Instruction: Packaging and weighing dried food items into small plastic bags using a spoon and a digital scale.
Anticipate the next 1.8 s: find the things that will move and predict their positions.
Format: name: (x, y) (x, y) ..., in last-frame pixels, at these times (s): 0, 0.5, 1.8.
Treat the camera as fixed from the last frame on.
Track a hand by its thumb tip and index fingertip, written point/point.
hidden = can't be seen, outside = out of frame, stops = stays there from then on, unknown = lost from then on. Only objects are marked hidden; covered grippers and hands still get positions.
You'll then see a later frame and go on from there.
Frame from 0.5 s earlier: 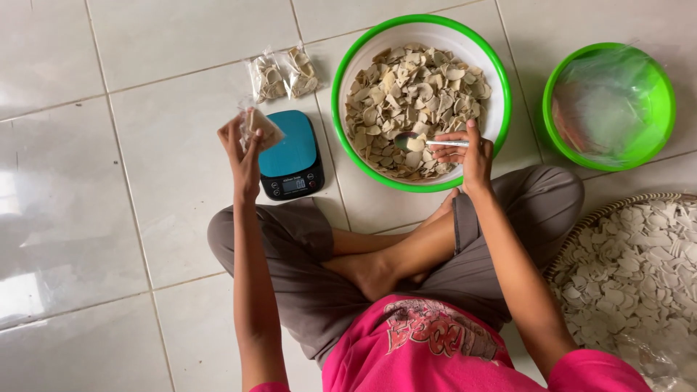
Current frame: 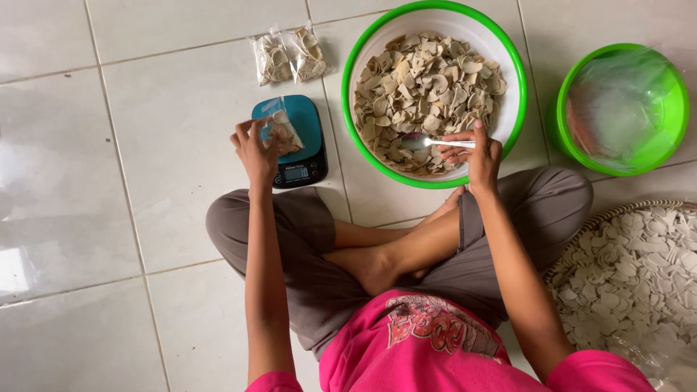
small plastic bag of dried chips: (282, 131) (280, 133) (232, 71)
left hand: (279, 135)/(268, 122) (245, 131)/(241, 122) (207, 66)/(204, 63)

